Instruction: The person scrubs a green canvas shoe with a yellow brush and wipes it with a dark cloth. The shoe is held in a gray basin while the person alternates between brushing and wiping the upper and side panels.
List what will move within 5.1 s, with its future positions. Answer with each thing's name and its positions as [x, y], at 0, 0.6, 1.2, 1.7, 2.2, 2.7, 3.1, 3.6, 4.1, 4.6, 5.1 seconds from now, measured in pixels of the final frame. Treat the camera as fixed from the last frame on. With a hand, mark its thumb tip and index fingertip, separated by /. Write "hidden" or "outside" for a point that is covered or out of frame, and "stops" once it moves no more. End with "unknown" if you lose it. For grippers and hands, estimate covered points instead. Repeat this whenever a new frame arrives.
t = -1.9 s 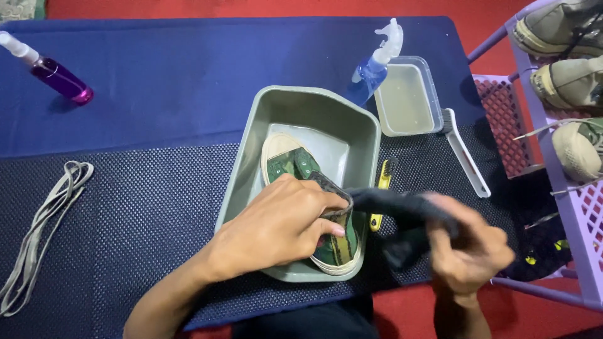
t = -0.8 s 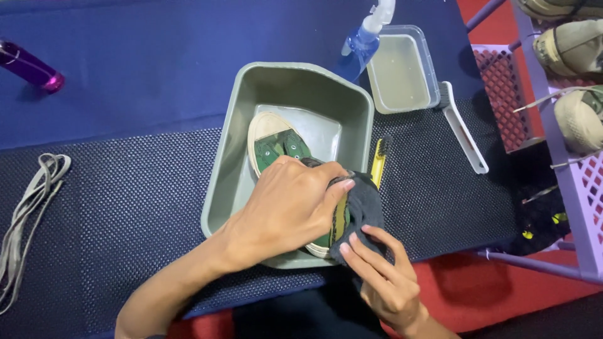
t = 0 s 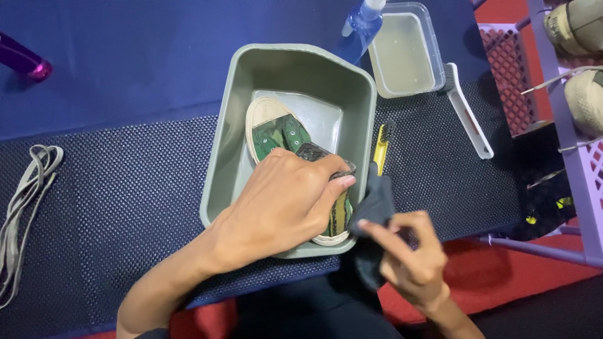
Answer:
green canvas high-top shoe: [300, 169] [299, 168] [306, 166] [312, 167] [317, 165] [318, 161] [315, 166] [311, 170] [284, 182] [301, 174] [305, 169]
dark gray cloth: [374, 221] [368, 218] [381, 204] [464, 162] [414, 213] [434, 185] [434, 217] [420, 221] stops
left hand: [344, 179]/[344, 170] [345, 183]/[345, 175] [337, 184]/[333, 185] [329, 193]/[322, 187] [327, 189]/[322, 189] [325, 197]/[318, 191] [348, 188]/[327, 185] [311, 211]/[289, 210] [254, 243]/[233, 251] [285, 231]/[265, 227] [297, 211]/[293, 197]
right hand: [396, 234]/[367, 220] [376, 244]/[358, 237] [357, 230]/[345, 220] [368, 186]/[364, 173] [388, 233]/[368, 221] [356, 224]/[345, 210] [436, 201]/[433, 185] [367, 204]/[355, 198] [360, 211]/[353, 204] [398, 176]/[401, 159] [383, 174]/[398, 150]

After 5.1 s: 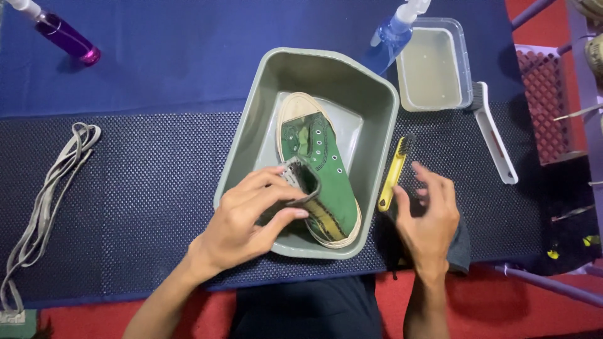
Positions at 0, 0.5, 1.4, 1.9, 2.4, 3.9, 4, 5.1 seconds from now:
yellow brush: [395, 172] [418, 162] [373, 186] [369, 188] [365, 193] [388, 174] stops
left hand: [305, 212]/[303, 198] [327, 205]/[328, 186] [327, 199]/[348, 175] [323, 198]/[348, 175] [332, 205]/[355, 177] [344, 212]/[347, 175] [340, 210]/[346, 176] [345, 212]/[348, 177]
right hand: [396, 188]/[414, 166] [427, 185]/[426, 157] [364, 198]/[363, 175] [342, 214]/[366, 175] [349, 171]/[398, 181] [395, 140]/[422, 150] [378, 154]/[411, 163] [391, 138]/[421, 152]

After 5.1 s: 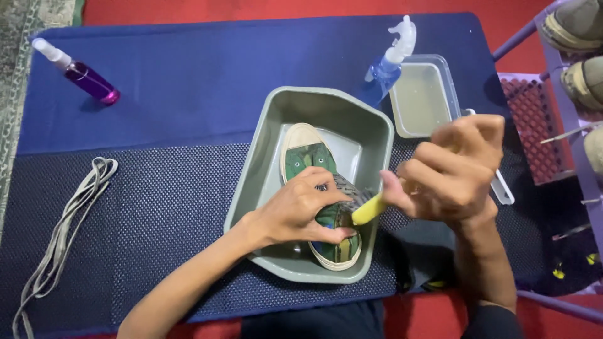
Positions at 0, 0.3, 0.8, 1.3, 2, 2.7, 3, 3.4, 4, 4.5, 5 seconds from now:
yellow brush: [383, 200] [372, 210] [366, 219] [368, 225] [361, 223] [361, 224] [363, 217] [359, 223] [386, 197] [384, 202] [381, 210]
left hand: [348, 235]/[351, 202] [344, 239]/[351, 204] [342, 241]/[351, 204] [342, 242]/[353, 206] [338, 240]/[350, 207] [337, 240]/[347, 206] [342, 242]/[350, 205] [342, 233]/[343, 207] stops
right hand: [386, 167]/[414, 179] [373, 182]/[399, 190] [358, 197]/[391, 203] [355, 201]/[393, 208] [352, 208]/[384, 210] [346, 200]/[385, 210] [358, 192]/[397, 206] [347, 202]/[382, 211] [375, 172]/[415, 184] [386, 176]/[416, 182] [373, 183]/[412, 193]

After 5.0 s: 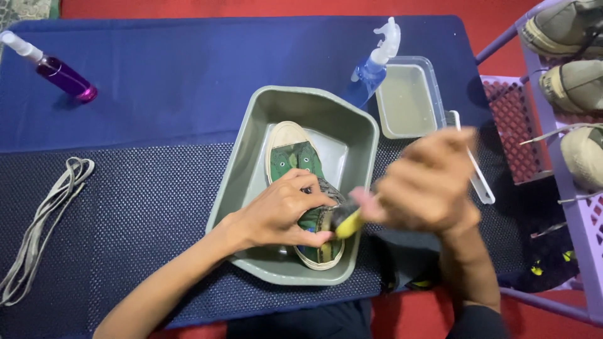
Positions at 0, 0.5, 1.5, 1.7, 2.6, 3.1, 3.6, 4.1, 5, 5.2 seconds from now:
yellow brush: [364, 214] [346, 220] [362, 212] [343, 235] [344, 227] [345, 235] [343, 242] [341, 232] [365, 203] [347, 236]
left hand: [329, 238]/[335, 206] [313, 233]/[335, 207] [323, 267]/[337, 207] [317, 254]/[337, 207] [319, 264]/[339, 210] stops
right hand: [356, 186]/[395, 196] [331, 202]/[374, 210] [344, 196]/[385, 206] [324, 215]/[366, 221] [334, 204]/[378, 212] [330, 213]/[375, 222] [325, 220]/[368, 228] [330, 207]/[373, 220] [350, 186]/[386, 197] [327, 212]/[368, 219]

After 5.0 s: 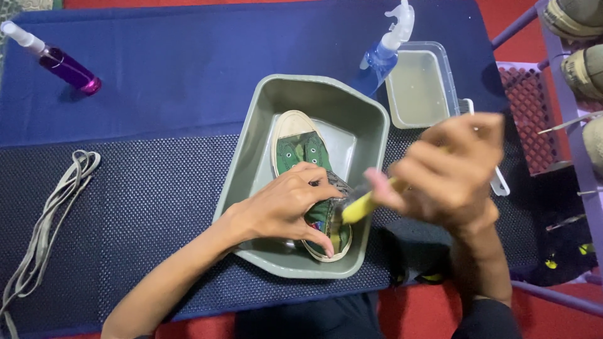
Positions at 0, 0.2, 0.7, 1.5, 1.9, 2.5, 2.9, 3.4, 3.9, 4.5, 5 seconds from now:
yellow brush: [377, 196] [357, 230] [358, 233] [366, 200] [377, 203] [355, 228] [351, 221] [363, 217] [368, 207] [363, 209] [367, 189]
left hand: [327, 259]/[342, 200] [328, 256]/[344, 202] [329, 258]/[345, 202] [327, 259]/[337, 204] [329, 259]/[343, 201] [334, 215]/[344, 208] [335, 203]/[339, 205] [332, 199]/[333, 202] [329, 198]/[329, 204] [329, 199]/[333, 203] [323, 227]/[332, 204]
right hand: [361, 178]/[399, 189] [336, 204]/[380, 212] [341, 208]/[389, 216] [364, 165]/[400, 187] [357, 184]/[400, 197] [344, 201]/[388, 215] [345, 194]/[381, 206] [350, 185]/[392, 198] [355, 179]/[395, 189] [350, 183]/[385, 192] [370, 157]/[399, 176]

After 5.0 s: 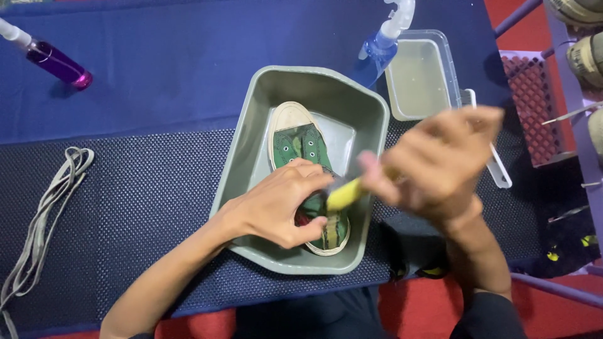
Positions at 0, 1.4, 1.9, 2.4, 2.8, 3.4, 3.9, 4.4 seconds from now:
yellow brush: [366, 184] [354, 202] [350, 218] [339, 233] [346, 228] [357, 215] [367, 215] [455, 81]
left hand: [321, 223]/[331, 199] [328, 220]/[331, 204] [304, 220]/[335, 205] [331, 196]/[315, 211] [331, 196]/[329, 204] [330, 195]/[329, 203] [328, 189]/[318, 201] [329, 184]/[322, 197]
right hand: [369, 151]/[399, 170] [357, 173]/[392, 197] [339, 189]/[378, 205] [325, 206]/[361, 218] [331, 198]/[373, 211] [343, 183]/[383, 196] [363, 185]/[401, 194] [454, 60]/[473, 81]

